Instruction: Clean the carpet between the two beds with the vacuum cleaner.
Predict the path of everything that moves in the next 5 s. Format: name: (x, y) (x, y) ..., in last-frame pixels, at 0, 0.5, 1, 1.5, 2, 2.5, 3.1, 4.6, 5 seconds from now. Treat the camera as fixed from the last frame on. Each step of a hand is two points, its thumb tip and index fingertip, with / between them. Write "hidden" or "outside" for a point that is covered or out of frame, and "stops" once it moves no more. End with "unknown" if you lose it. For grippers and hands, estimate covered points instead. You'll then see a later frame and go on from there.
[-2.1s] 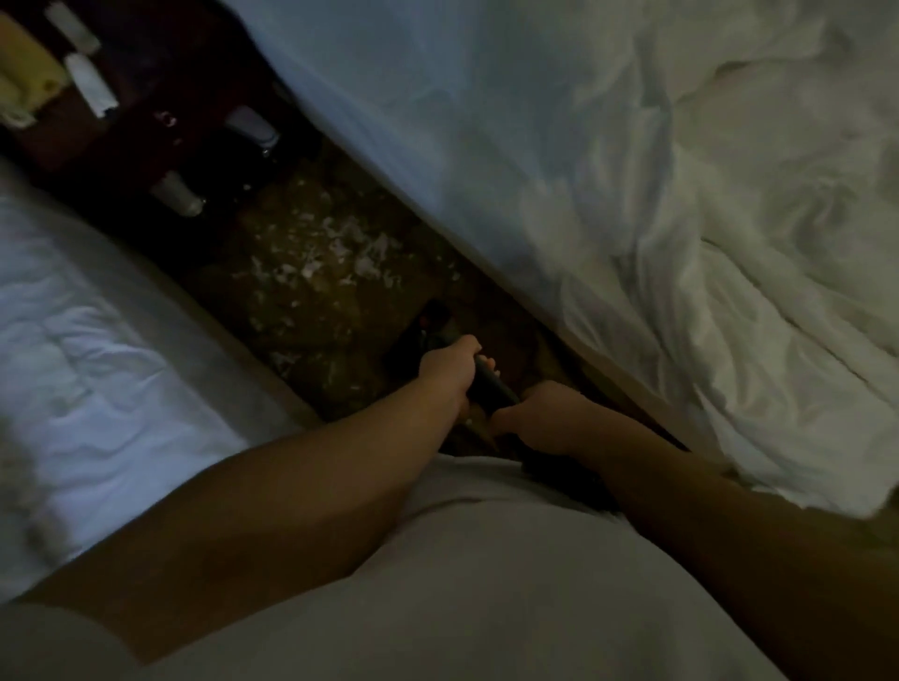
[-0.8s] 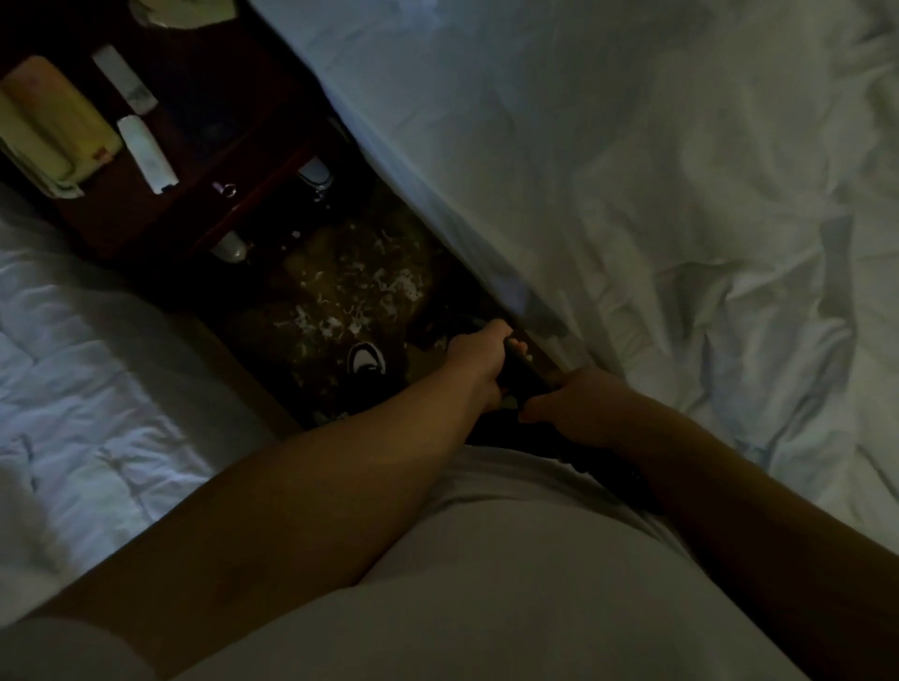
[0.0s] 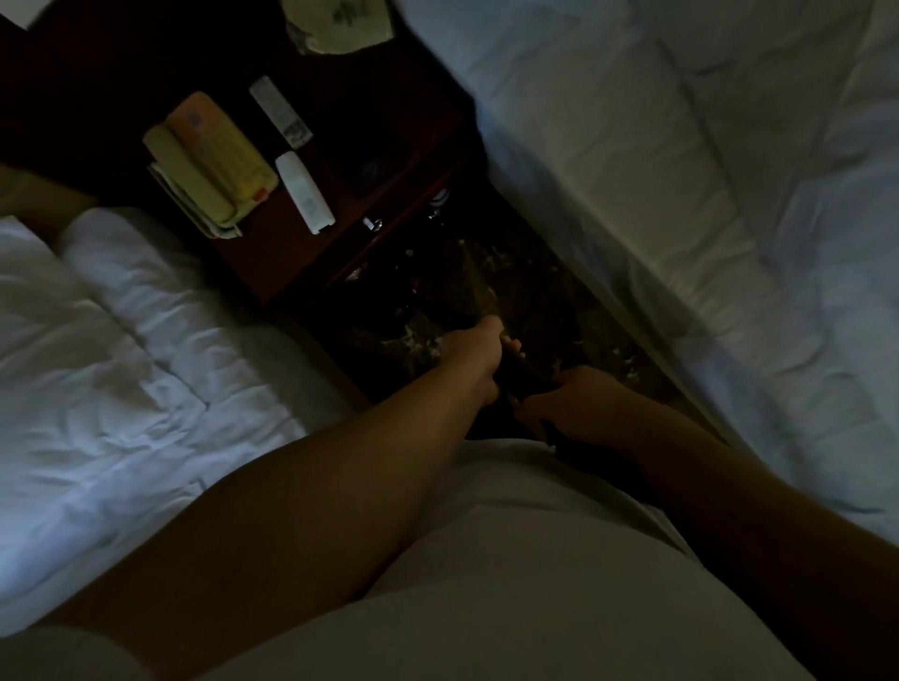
black vacuum wand with floor head and hose: (515, 374) (547, 417) (753, 544) outside (829, 488) (624, 310) (608, 317) (575, 518) (470, 496)
left hand: (500, 327)/(500, 335) (527, 374)/(524, 379) (721, 481)/(720, 487) outside (813, 430)/(822, 446) (619, 271)/(613, 280) (604, 277)/(598, 288) (554, 469)/(558, 475) (453, 451)/(457, 459)
right hand: (520, 414)/(539, 419) (559, 469)/(572, 467) (790, 614)/(821, 620) outside (841, 538)/(863, 554) (629, 349)/(642, 362) (609, 357)/(625, 368) (595, 578)/(618, 568) (492, 545)/(512, 540)

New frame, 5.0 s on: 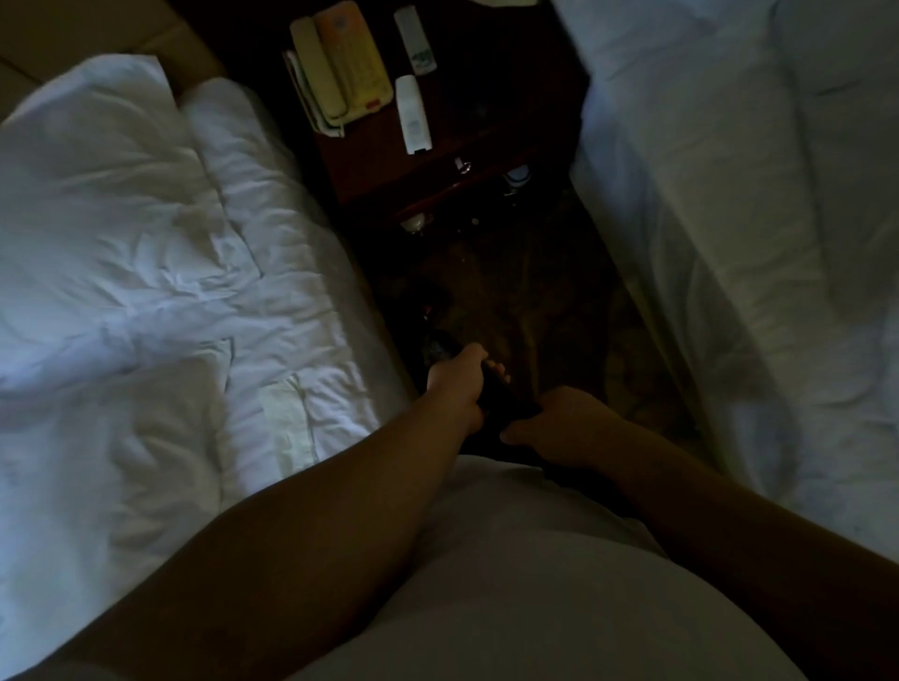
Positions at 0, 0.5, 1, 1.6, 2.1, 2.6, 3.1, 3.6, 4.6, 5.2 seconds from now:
black vacuum wand with floor head and hose: (497, 396) (514, 412) (665, 575) outside (699, 598) (555, 476) (553, 506) outside outside (656, 511)
left hand: (490, 358)/(491, 365) (506, 375)/(506, 381) (626, 518)/(632, 528) (783, 617)/(787, 627) (669, 535)/(668, 542) (544, 431)/(544, 435) (541, 464)/(540, 469) (682, 648)/(684, 655) outside (648, 461)/(650, 473)
right hand: (509, 437)/(528, 443) (530, 457)/(548, 456) (702, 645)/(738, 653) outside (725, 667)/outside (556, 527)/(581, 540) (567, 560)/(571, 555) outside outside (654, 560)/(664, 580)

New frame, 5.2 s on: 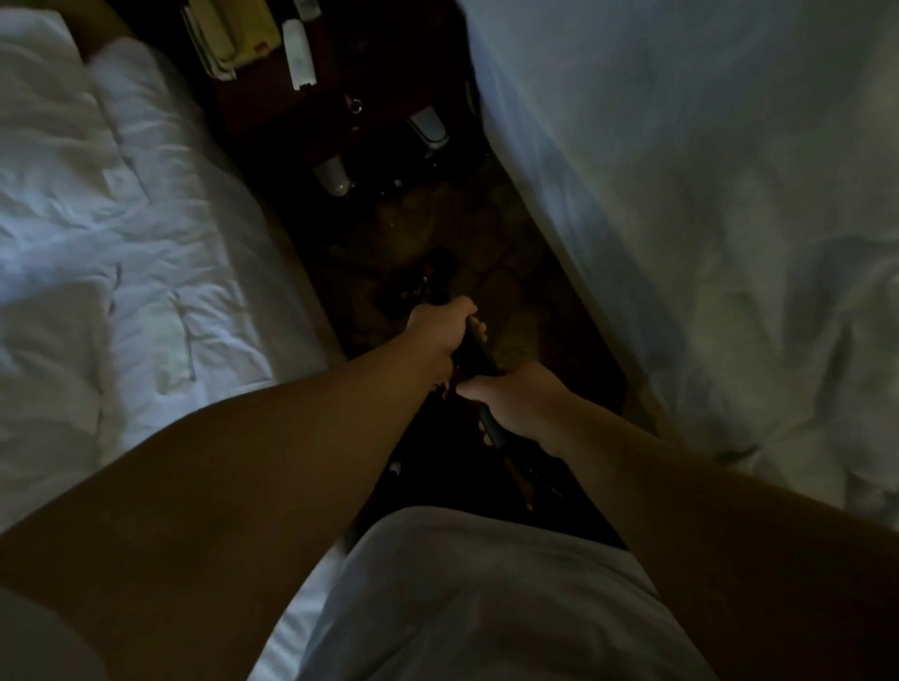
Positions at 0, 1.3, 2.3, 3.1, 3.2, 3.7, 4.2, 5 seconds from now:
black vacuum wand with floor head and hose: (472, 351) (507, 393) (469, 362) (338, 263) (358, 285) (541, 483) outside outside
left hand: (473, 313)/(474, 323) (515, 355)/(515, 365) (469, 324)/(474, 334) (345, 236)/(346, 243) (364, 252)/(367, 264) (530, 429)/(540, 442) (661, 619)/(664, 633) outside
right hand: (456, 387)/(473, 412) (484, 431)/(508, 455) (455, 405)/(476, 418) (315, 293)/(333, 309) (334, 316)/(354, 330) (553, 554)/(571, 567) outside outside

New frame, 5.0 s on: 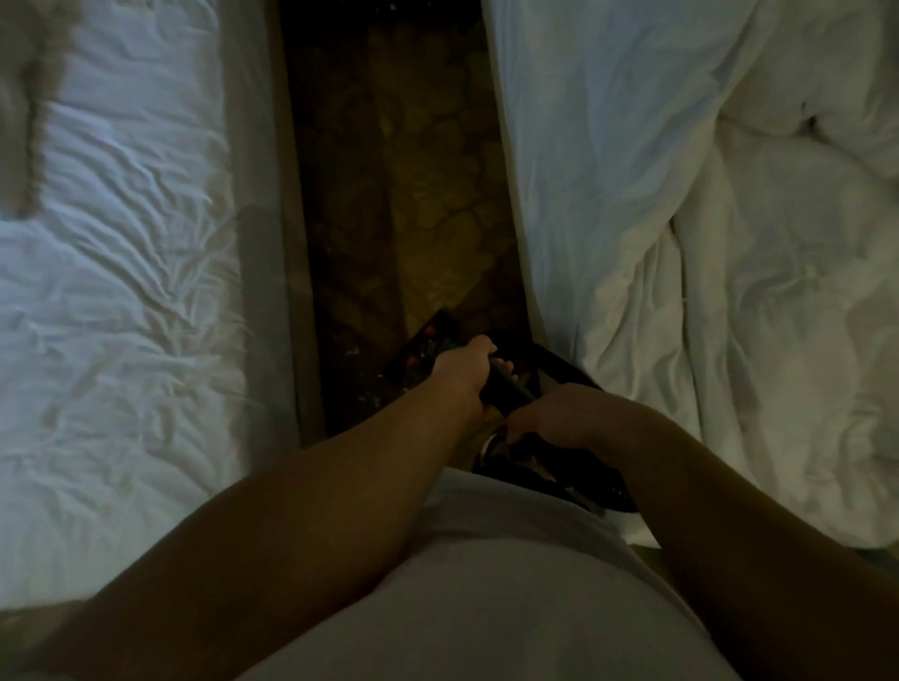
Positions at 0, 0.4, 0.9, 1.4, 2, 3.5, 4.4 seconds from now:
black vacuum wand with floor head and hose: (501, 389) (440, 348) (291, 230) (280, 224) (389, 467) outside outside
left hand: (499, 351)/(501, 359) (437, 313)/(437, 318) (299, 205)/(300, 213) (293, 204)/(292, 208) (388, 420)/(389, 431) outside outside
right hand: (509, 432)/(525, 439) (441, 388)/(459, 397) (262, 250)/(291, 274) (262, 256)/(277, 273) (386, 525)/(392, 525) outside outside

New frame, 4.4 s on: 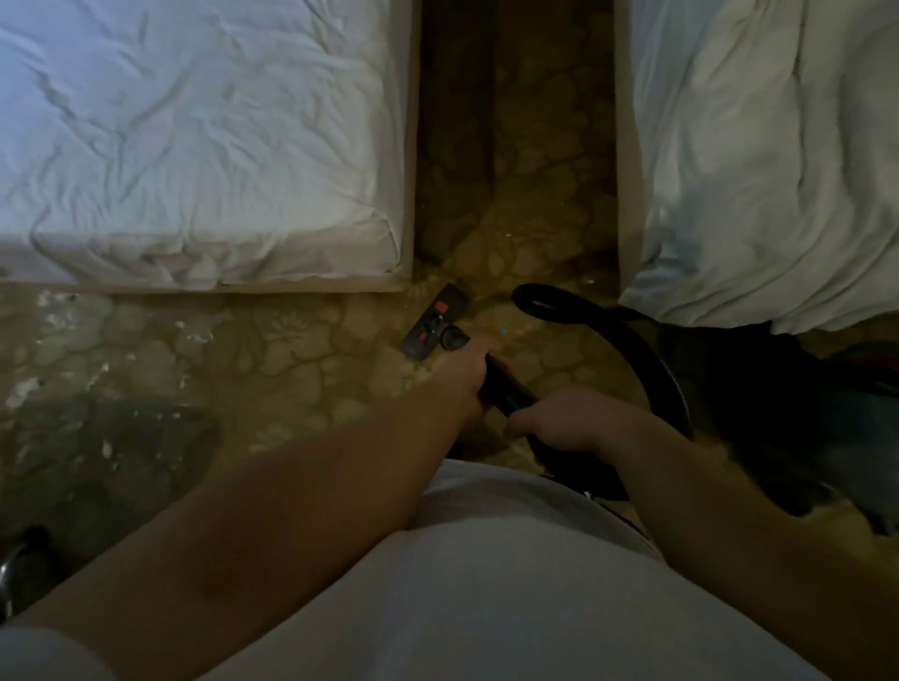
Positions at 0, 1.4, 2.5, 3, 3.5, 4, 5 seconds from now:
black vacuum wand with floor head and hose: (501, 388) (720, 600) outside outside (690, 469) (578, 309) (639, 113)
left hand: (501, 352)/(499, 358) (708, 543)/(713, 560) outside outside (689, 431)/(684, 436) (581, 280)/(579, 291) (645, 97)/(637, 112)
right hand: (502, 431)/(529, 439) outside outside outside (699, 520)/(711, 531) (576, 340)/(591, 357) (630, 112)/(643, 143)

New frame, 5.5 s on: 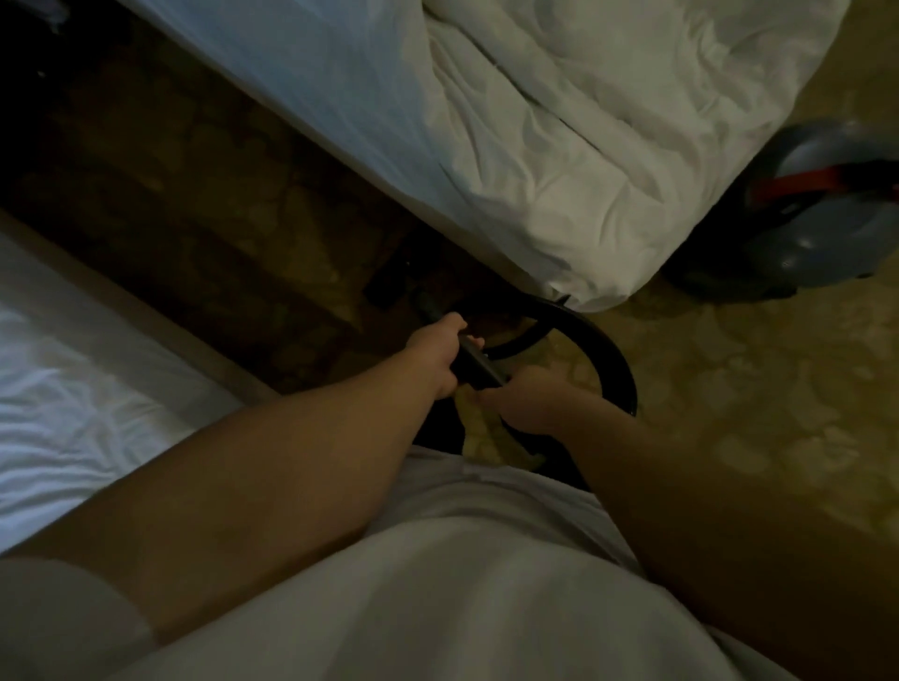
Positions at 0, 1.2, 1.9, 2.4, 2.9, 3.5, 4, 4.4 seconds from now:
black vacuum wand with floor head and hose: (475, 365) (771, 612) (412, 521) (359, 496) (401, 447) (626, 452) outside outside
left hand: (470, 323)/(472, 334) (759, 572)/(767, 582) (396, 483)/(409, 484) (349, 461)/(359, 466) (385, 419)/(396, 421) (585, 438)/(595, 433) outside outside
right hand: (469, 396)/(501, 409) (804, 675)/(831, 675) (436, 573)/(469, 559) (367, 547)/(399, 525) (422, 489)/(456, 452) (692, 469)/(682, 426) outside outside

